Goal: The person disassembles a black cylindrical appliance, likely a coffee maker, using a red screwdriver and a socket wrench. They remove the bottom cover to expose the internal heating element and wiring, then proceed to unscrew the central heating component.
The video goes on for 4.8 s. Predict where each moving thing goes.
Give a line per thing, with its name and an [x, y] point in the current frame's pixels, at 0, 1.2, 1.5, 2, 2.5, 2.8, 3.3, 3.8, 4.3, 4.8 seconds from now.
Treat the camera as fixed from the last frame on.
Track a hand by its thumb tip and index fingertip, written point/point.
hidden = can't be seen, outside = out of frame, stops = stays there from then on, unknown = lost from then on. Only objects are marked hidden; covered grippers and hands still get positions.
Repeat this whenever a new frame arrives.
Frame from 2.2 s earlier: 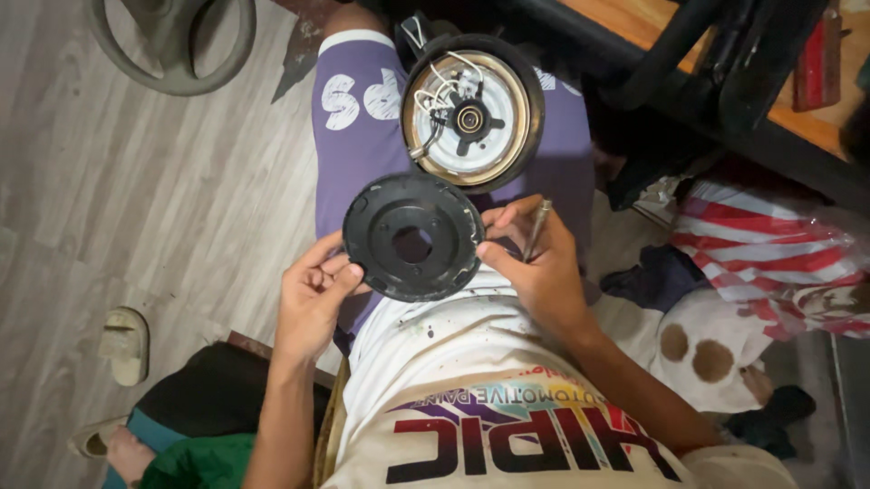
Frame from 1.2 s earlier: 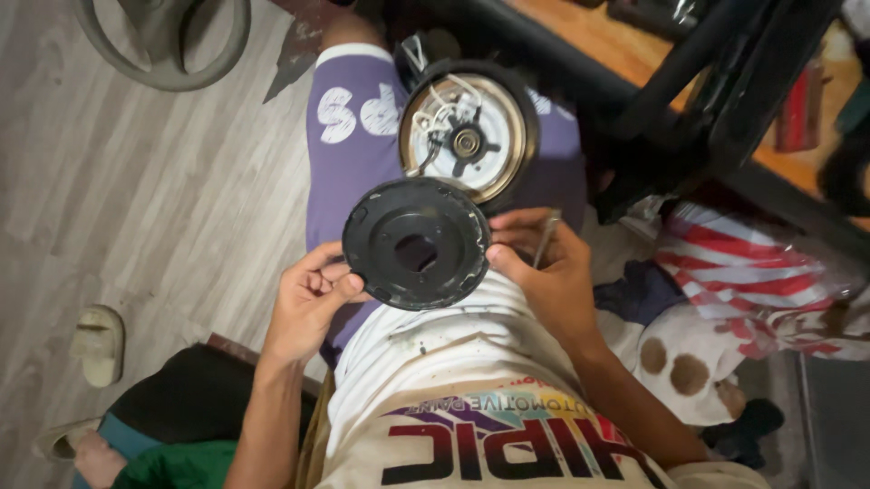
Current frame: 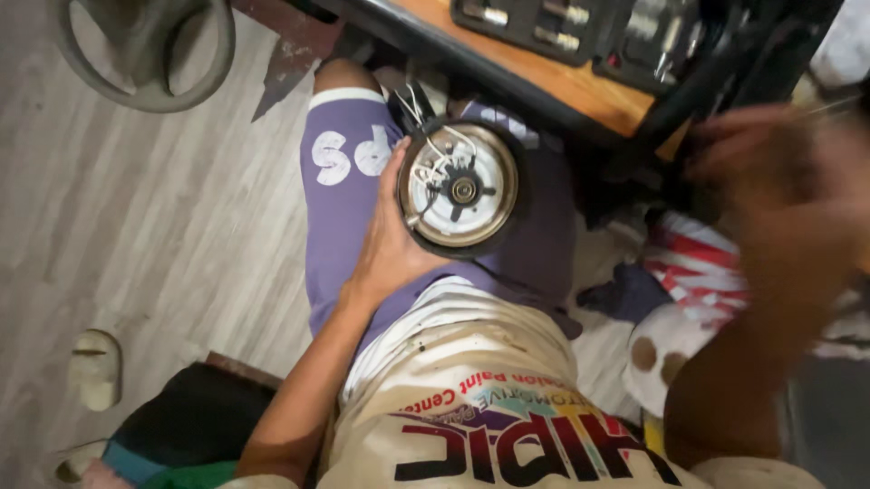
black electric kettle: [461, 182] [450, 200] [447, 206] [449, 213] [455, 211] [459, 209] [461, 206] [449, 215] [451, 212] [468, 211]
small paintbrush: hidden [526, 185] [523, 200] [531, 197] [536, 184] [532, 189] [531, 199] [529, 203] [511, 180] [520, 175]
left hand: [468, 256]/[396, 147] [450, 271]/[402, 193] [446, 278]/[398, 198] [451, 290]/[409, 199] [424, 282]/[410, 198] [431, 261]/[414, 196] [429, 254]/[414, 205] [426, 257]/[412, 223] [435, 286]/[427, 249] [429, 256]/[435, 244]
right hand: [720, 156]/[718, 140] [535, 199]/[529, 191] [532, 212]/[530, 206] [541, 207]/[537, 205] [544, 197]/[539, 192] [542, 202]/[538, 198] [539, 209]/[535, 206] [535, 211]/[532, 210] [516, 190]/[513, 185] [504, 189]/[507, 181]

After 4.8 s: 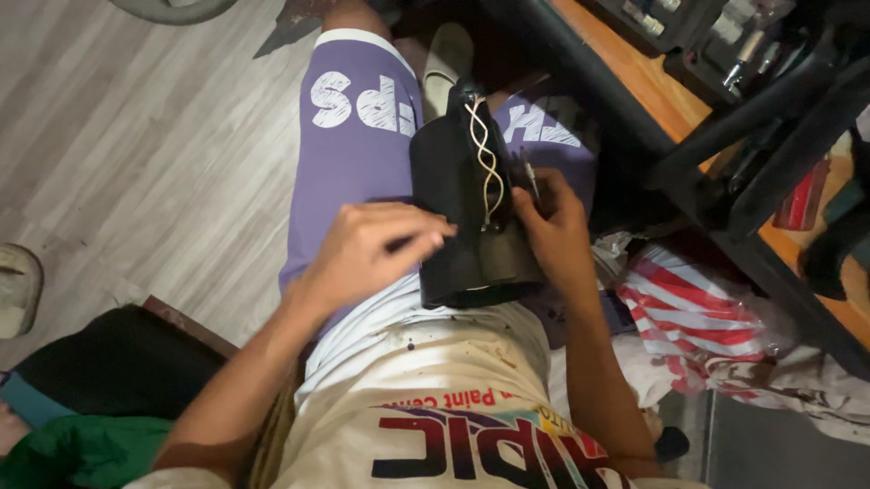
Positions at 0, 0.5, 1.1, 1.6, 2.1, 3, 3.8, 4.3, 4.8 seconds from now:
black electric kettle: [473, 204] [476, 203] [474, 206] [474, 205] [471, 206] [475, 180] [468, 209] [484, 224] [484, 205]
small paintbrush: [531, 179] [528, 179] [521, 179] [518, 180] [523, 174] [530, 190] [543, 169] [534, 158] [586, 209]
left hand: [439, 236]/[446, 225] [461, 109]/[465, 95] [466, 102]/[454, 95] [475, 106]/[479, 95] [444, 116]/[440, 112] [423, 104]/[415, 79] [450, 190]/[457, 175] [492, 191]/[487, 186] [513, 162]/[511, 166]
right hand: [514, 189]/[518, 182] [507, 191]/[514, 180] [501, 190]/[511, 177] [499, 188]/[511, 175] [504, 185]/[515, 175] [516, 207]/[519, 183] [523, 184]/[518, 168] [516, 176]/[504, 167] [571, 215]/[560, 214]

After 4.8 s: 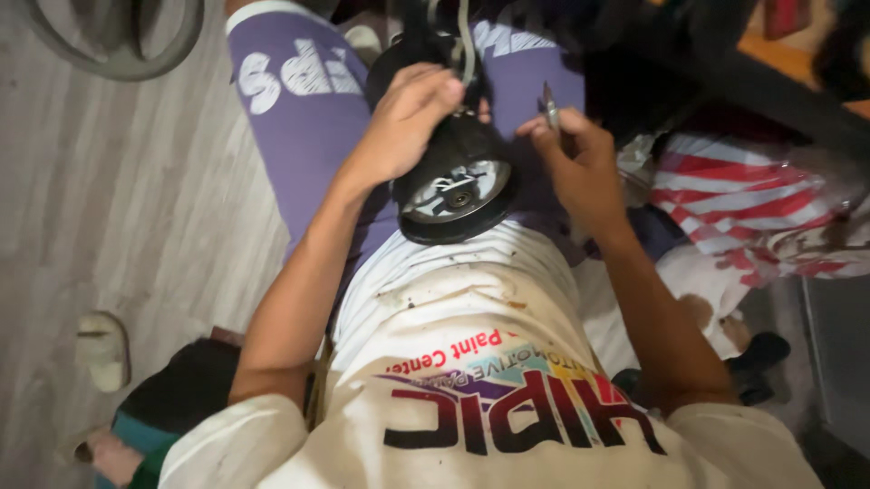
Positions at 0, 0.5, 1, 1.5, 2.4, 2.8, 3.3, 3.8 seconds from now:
black electric kettle: [446, 143] [435, 164] [436, 157] [439, 159] [438, 156] [435, 156] [426, 152] [427, 156]
small paintbrush: [552, 115] [552, 135] [521, 167] [498, 160] [502, 157] [506, 152] [448, 110] [435, 104]
left hand: [457, 86]/[465, 95] [379, 47]/[427, 77] [371, 51]/[415, 74] [372, 51]/[419, 73] [369, 51]/[416, 69] [367, 48]/[413, 65] [363, 49]/[411, 70] [367, 50]/[414, 76]
right hand: [538, 127]/[527, 129] [547, 165]/[532, 137] [532, 182]/[530, 157] [515, 171]/[513, 158] [518, 175]/[520, 164] [523, 162]/[528, 153] [454, 116]/[458, 101] [451, 118]/[456, 113]

